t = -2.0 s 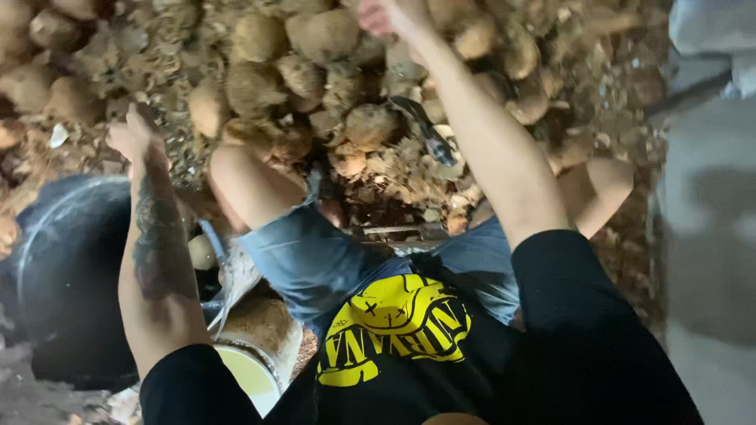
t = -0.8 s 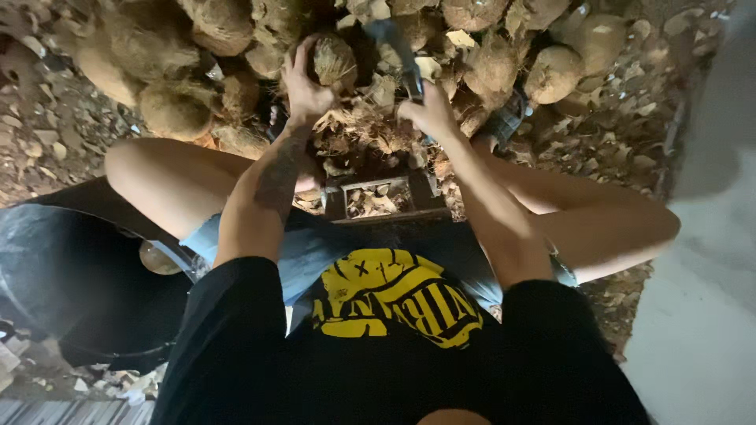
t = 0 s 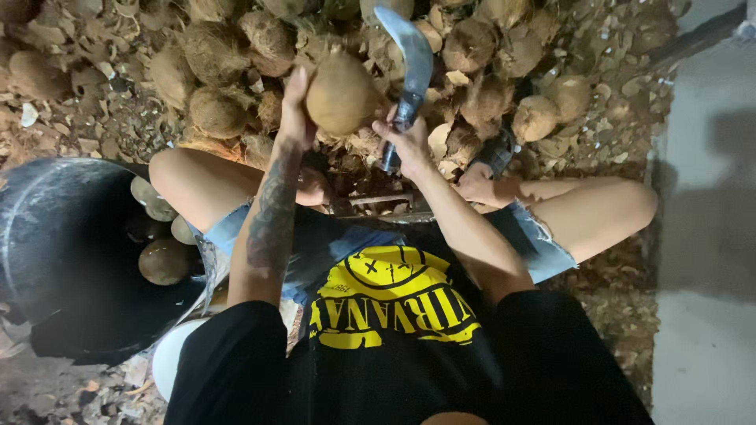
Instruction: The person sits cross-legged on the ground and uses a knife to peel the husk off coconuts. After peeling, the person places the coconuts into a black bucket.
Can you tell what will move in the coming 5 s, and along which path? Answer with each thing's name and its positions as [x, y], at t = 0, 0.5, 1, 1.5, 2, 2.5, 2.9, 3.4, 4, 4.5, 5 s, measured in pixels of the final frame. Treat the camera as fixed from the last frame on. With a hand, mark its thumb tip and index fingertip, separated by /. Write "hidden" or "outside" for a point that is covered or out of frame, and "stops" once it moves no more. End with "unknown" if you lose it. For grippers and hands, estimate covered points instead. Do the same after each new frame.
curved knife with black handle: [413, 83] [438, 105] [397, 141] [399, 141] [432, 119] [515, 72] [654, 23] outside [412, 78] [414, 113] [396, 138]
brown coconut: [341, 97] [331, 136] [351, 137] [348, 135] [381, 181] [406, 144] [365, 119] [371, 101] [342, 95] [340, 113] [337, 108]
strip of coconut husk: hidden hidden hidden hidden [398, 153] [440, 96] [585, 24] hidden hidden hidden hidden
left hand: [307, 73]/[325, 69] [303, 96]/[333, 94] [336, 116]/[347, 118] [323, 110]/[341, 101] [391, 164]/[393, 139] [366, 147]/[390, 123] [338, 135]/[365, 122] [348, 115]/[376, 113] [320, 71]/[341, 70] [326, 102]/[348, 105] [314, 99]/[333, 91]
right hand: [373, 129]/[387, 126] [399, 148]/[410, 154] [408, 182]/[415, 191] [407, 192]/[411, 194] [388, 164]/[406, 147] [464, 76]/[465, 82] [601, 13]/[616, 21] outside [375, 105]/[388, 105] [390, 166]/[400, 171] [395, 201]/[399, 203]

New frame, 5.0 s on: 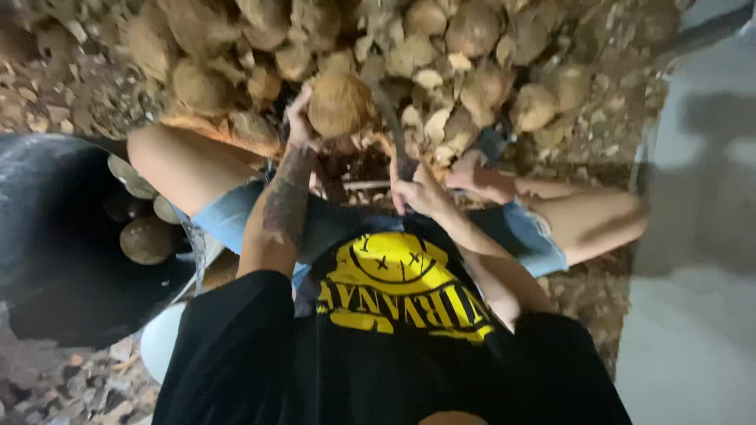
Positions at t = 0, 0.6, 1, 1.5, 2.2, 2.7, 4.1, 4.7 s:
curved knife with black handle: [396, 132] [402, 131] [389, 152] [469, 238] [393, 156] [379, 142] [372, 139] [387, 145]
brown coconut: [339, 104] [329, 92] [340, 107] [333, 108] [338, 114] stops
right hand: [393, 199]/[398, 202] [395, 183]/[401, 201] [386, 192]/[396, 213] [398, 208]/[401, 217] [389, 196]/[392, 196] [389, 190]/[391, 185] [382, 188]/[385, 181] [384, 197]/[395, 216]

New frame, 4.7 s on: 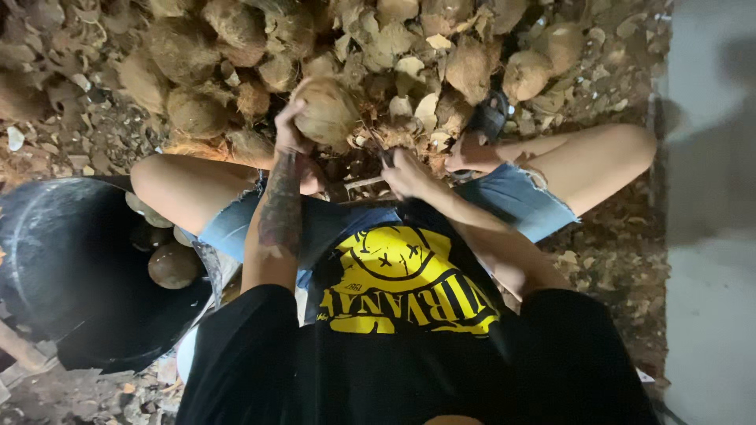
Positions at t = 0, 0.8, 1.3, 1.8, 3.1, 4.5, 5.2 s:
curved knife with black handle: [372, 136] [383, 108] [384, 126] [388, 156] [388, 108] [389, 146] [391, 139]
brown coconut: [325, 112] [316, 109] [309, 102] [315, 97] [310, 104] [317, 115] [313, 106]
left hand: [296, 97]/[314, 78] [274, 94]/[310, 81] [261, 99]/[300, 73] [265, 87]/[295, 72] [266, 95]/[299, 81] [290, 95]/[317, 88] [274, 95]/[299, 78]
right hand: [378, 188]/[392, 205] [382, 166]/[389, 162] [387, 175]/[387, 178] [379, 183]/[383, 179] [394, 170]/[398, 181] [397, 177]/[404, 177] [397, 183]/[404, 192]

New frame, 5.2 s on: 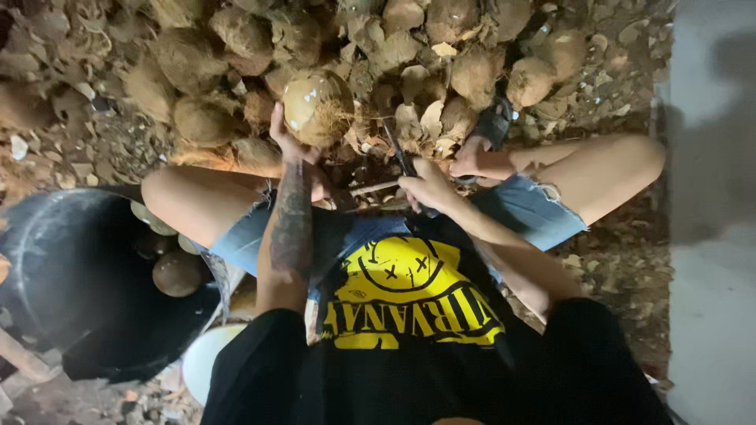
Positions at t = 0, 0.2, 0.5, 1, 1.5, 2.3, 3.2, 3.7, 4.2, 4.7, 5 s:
curved knife with black handle: [395, 142] [453, 173] [403, 147] [393, 156] [367, 136] [412, 127] [379, 140] [390, 139] [366, 141] [421, 198] [375, 132]
left hand: [277, 97]/[302, 80] [296, 95]/[318, 83] [287, 96]/[311, 78] [293, 94]/[316, 79] [301, 99]/[329, 97] [299, 90]/[319, 81] [295, 89]/[324, 82] [288, 97]/[313, 85] [285, 89]/[310, 76] [297, 95]/[326, 88] [294, 97]/[327, 89]
right hand: [401, 185]/[407, 194] [396, 185]/[398, 191] [399, 183]/[399, 188] [397, 184]/[400, 179] [403, 182]/[404, 165] [400, 174]/[415, 189] [390, 188]/[397, 195] [399, 193]/[409, 211] [389, 211]/[403, 220] [385, 197]/[397, 189] [395, 189]/[405, 189]

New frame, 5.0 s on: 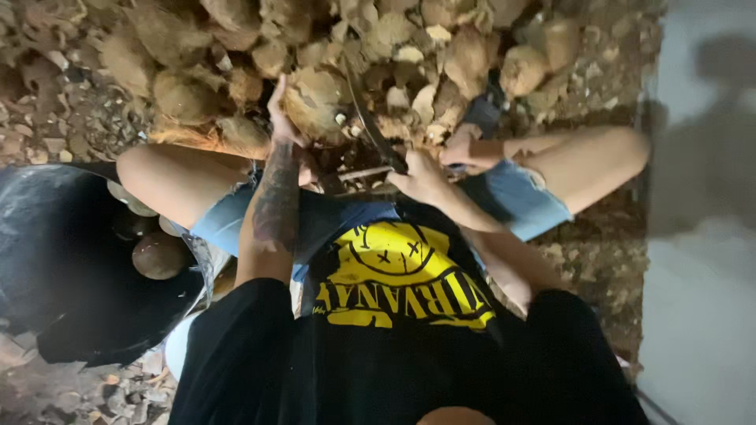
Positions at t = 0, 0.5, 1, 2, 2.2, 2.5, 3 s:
curved knife with black handle: [369, 124] [382, 144] [358, 140] [430, 210] [380, 146] [455, 217] [440, 161]
left hand: [286, 84]/[320, 77] [279, 75]/[313, 67] [300, 82]/[322, 81] [293, 85]/[308, 80] [288, 79]/[303, 74] [281, 79]/[305, 69] [278, 84]/[295, 71]
right hand: [386, 182]/[397, 182] [389, 180]/[389, 181] [381, 183]/[389, 175] [385, 183]/[388, 172] [384, 182]/[391, 188] [387, 180]/[396, 196] [408, 165]/[427, 173]

